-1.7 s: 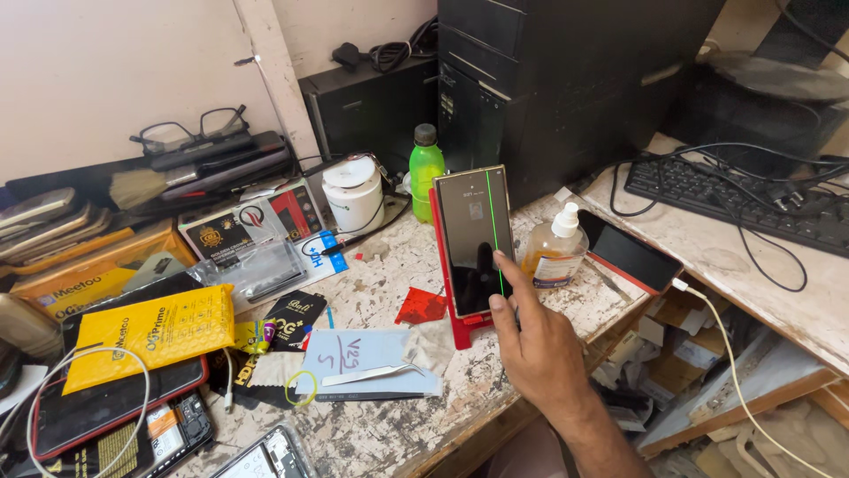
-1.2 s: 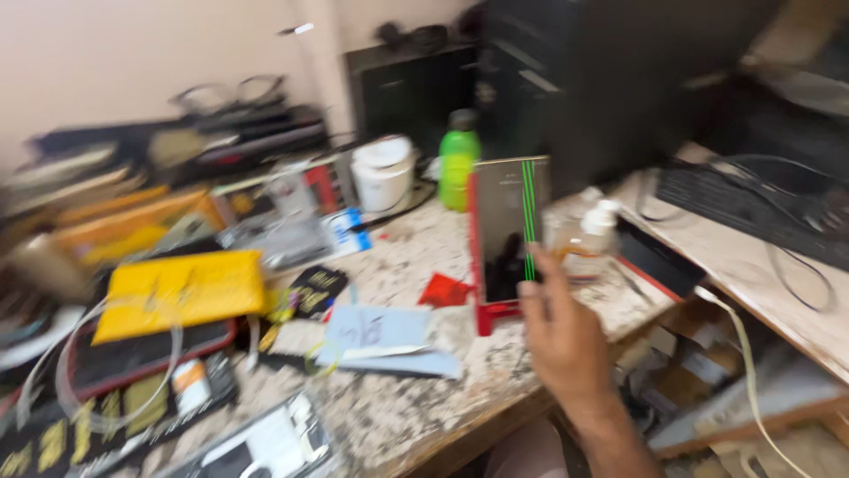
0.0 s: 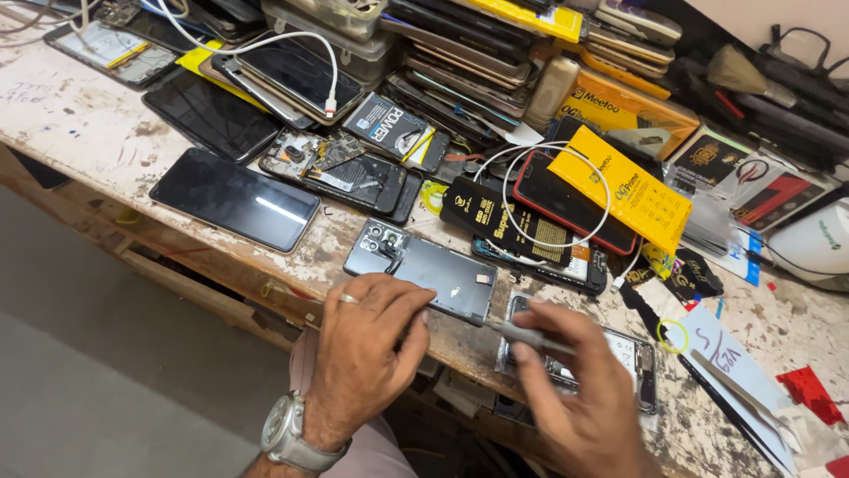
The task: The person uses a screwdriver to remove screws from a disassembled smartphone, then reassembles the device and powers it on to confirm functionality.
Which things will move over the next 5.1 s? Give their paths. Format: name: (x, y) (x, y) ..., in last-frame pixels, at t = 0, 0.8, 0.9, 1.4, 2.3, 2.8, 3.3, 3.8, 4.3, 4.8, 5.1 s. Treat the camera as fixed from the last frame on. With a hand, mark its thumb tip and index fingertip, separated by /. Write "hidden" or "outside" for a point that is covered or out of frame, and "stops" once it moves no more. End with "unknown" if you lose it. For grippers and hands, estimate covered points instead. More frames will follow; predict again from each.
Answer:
silver precision screwdriver: (533, 339) (484, 320) (489, 317) (513, 326) (582, 372) (608, 378) (758, 411) (722, 375) (716, 386) (712, 388) (705, 390)
left hand: (423, 322)/(429, 297) (416, 331)/(419, 311) (415, 332)/(420, 313) (426, 329)/(428, 310) (491, 342)/(500, 332) (501, 352)/(517, 320) (512, 340)/(525, 321) (496, 326)/(511, 295) (537, 347)/(532, 294) (538, 342)/(528, 287) (515, 317)/(530, 292)
right hand: (519, 354)/(534, 306) (475, 338)/(482, 291) (479, 337)/(487, 290) (503, 342)/(520, 300) (573, 385)/(615, 349) (603, 394)/(649, 359) (766, 419)/(831, 392) (740, 385)/(770, 363) (736, 397)/(765, 379) (729, 395)/(763, 382) (727, 394)/(760, 383)

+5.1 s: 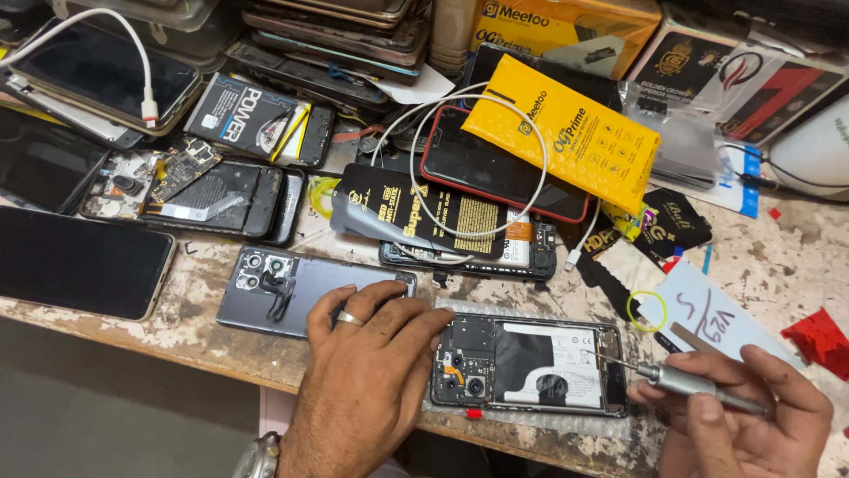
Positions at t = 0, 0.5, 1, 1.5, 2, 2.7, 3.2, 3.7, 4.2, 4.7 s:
silver precision screwdriver: (683, 382) (688, 387) (690, 388) (704, 413) (678, 379) (687, 386) (711, 383) (702, 357) (713, 380) (621, 354)
opened smartphone with exposed battery: (528, 365) (533, 356) (535, 343) (539, 345) (532, 347) (534, 365) stops
left hand: (427, 348)/(442, 312) (437, 350)/(443, 321) (443, 345)/(438, 326) (445, 350)/(442, 320) (486, 419)/(441, 299) (468, 428)/(446, 292) (462, 424)/(444, 299) (439, 472)/(421, 452) (408, 404)/(382, 370) (477, 425)/(434, 297)
right hand: (710, 388)/(753, 366) (713, 388)/(750, 366) (714, 389)/(755, 362) (717, 405)/(695, 390) (700, 388)/(745, 371) (710, 403)/(757, 375) (739, 404)/(777, 367) (721, 379)/(764, 354) (723, 395)/(810, 365) (630, 375)/(660, 313)

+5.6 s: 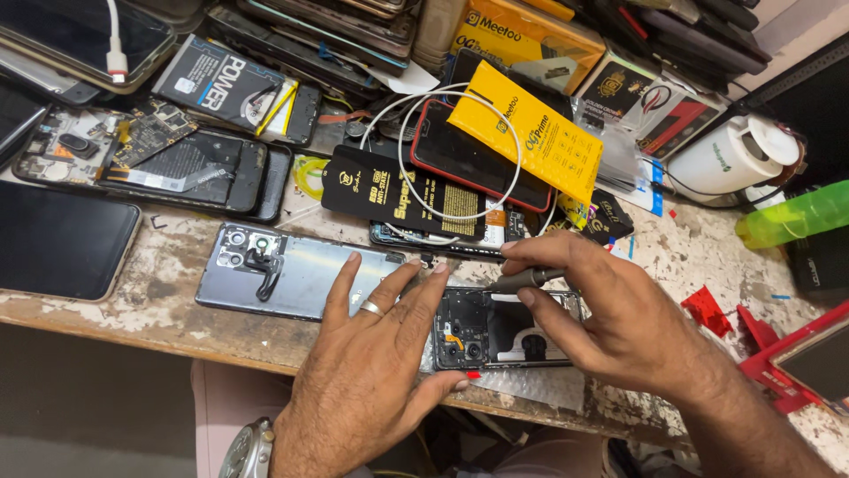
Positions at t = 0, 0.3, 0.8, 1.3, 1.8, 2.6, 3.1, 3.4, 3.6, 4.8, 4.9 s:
silver precision screwdriver: (524, 279) (514, 279) (498, 274) hidden hidden hidden (586, 277) (686, 335) (662, 347) (666, 368) (677, 362)
left hand: (459, 384)/(433, 265) (460, 385)/(435, 268) (458, 379)/(436, 267) (461, 377)/(435, 268) (462, 377)/(436, 269) (462, 379)/(438, 273) (472, 402)/(445, 285) (417, 382)/(407, 324) (328, 336)/(320, 315) (413, 295)/(407, 285) (411, 293)/(400, 287)
right hand: (527, 300)/(516, 249) (519, 302)/(503, 252) (497, 302)/(493, 264) (476, 287)/(477, 263) (481, 290)/(482, 264) (479, 290)/(470, 253) (578, 301)/(590, 254) (715, 349)/(731, 323) (691, 364)/(705, 347) (700, 383)/(727, 364) (705, 384)/(732, 362)

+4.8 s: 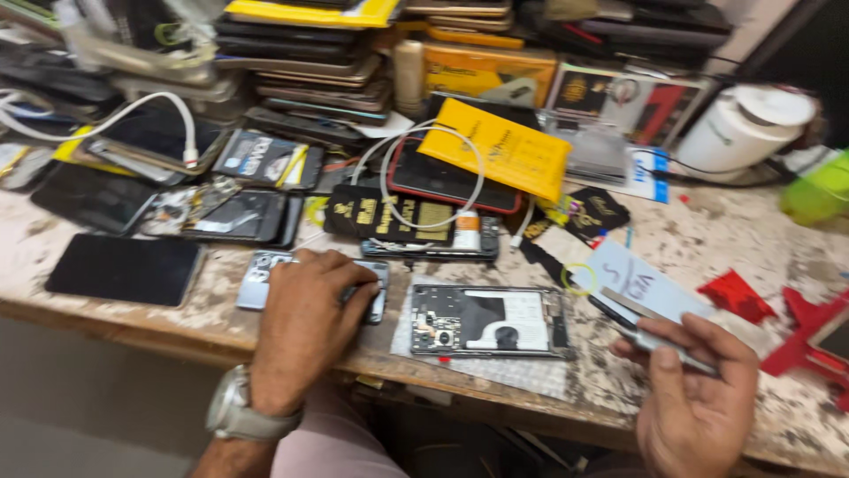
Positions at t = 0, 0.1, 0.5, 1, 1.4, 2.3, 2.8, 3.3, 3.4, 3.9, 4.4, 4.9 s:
silver precision screwdriver: (653, 344) (660, 337) (640, 341) (613, 339) stops
opened smartphone with exposed battery: (488, 321) (488, 321) (488, 321) (488, 321) (488, 321) (497, 313) (498, 315) (485, 328) (480, 330) (478, 333) (486, 337) (497, 339)
small black SIM tray: hidden hidden hidden (452, 320) (511, 362) (623, 377) (649, 376) (699, 416) (687, 415) (636, 390) (646, 396) hidden
left hand: (373, 290)/(370, 284) (373, 289)/(366, 286) (382, 293)/(377, 286) (437, 334)/(435, 320) (489, 372)/(463, 350) (521, 361)/(526, 278) (535, 338)/(525, 280) (505, 369)/(498, 326) (507, 374)/(500, 332) (514, 378)/(512, 334) (520, 382)/(518, 337) (525, 381)/(522, 334)
right hand: (666, 348)/(693, 325) (670, 348)/(695, 322) (635, 349)/(658, 344) (619, 361)/(633, 354) (569, 384)/(584, 370) (620, 388)/(636, 382) (643, 389)/(662, 383) (661, 412)/(726, 426) (646, 409)/(714, 422) (602, 388)/(651, 394) (610, 392)/(654, 400) (584, 389)/(620, 383)

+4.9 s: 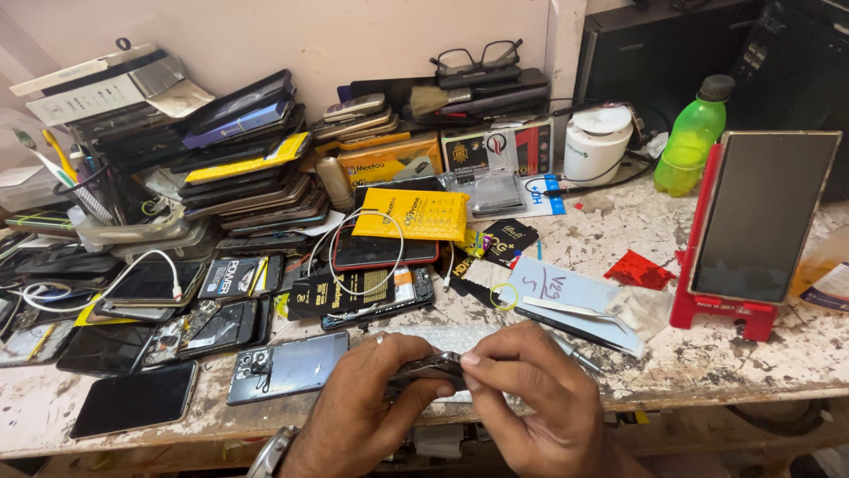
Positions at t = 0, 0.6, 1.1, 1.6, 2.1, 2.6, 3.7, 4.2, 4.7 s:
opened smartphone with exposed battery: (430, 370) (443, 361) (406, 419) (425, 310) (407, 215) (451, 188) stops
left hand: (443, 392)/(426, 355) (445, 382)/(427, 340) (438, 372)/(449, 307) (368, 291)/(409, 292) (446, 262)/(403, 204) (473, 239)/(410, 166) (472, 246)/(410, 176) (470, 242)/(406, 172) (463, 245)/(400, 175)
right hand: (468, 379)/(469, 362) (462, 380)/(473, 333) (447, 437)/(417, 398) (443, 327)/(453, 321) (433, 231)/(430, 235) (486, 203)/(463, 198) (485, 209)/(465, 211) (484, 208)/(462, 209) (488, 208)/(467, 202)

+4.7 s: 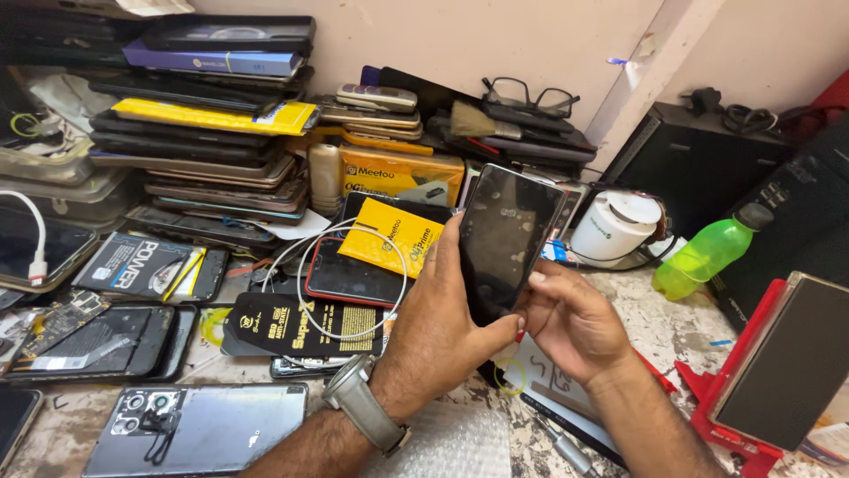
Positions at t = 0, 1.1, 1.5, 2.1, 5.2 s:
opened smartphone with exposed battery: (505, 247) (500, 244) (501, 243) (506, 245) (475, 243)
left hand: (516, 323)/(456, 208) (507, 321)/(449, 209) (509, 323)/(446, 208) (514, 324)/(448, 209) (504, 307)/(427, 203)

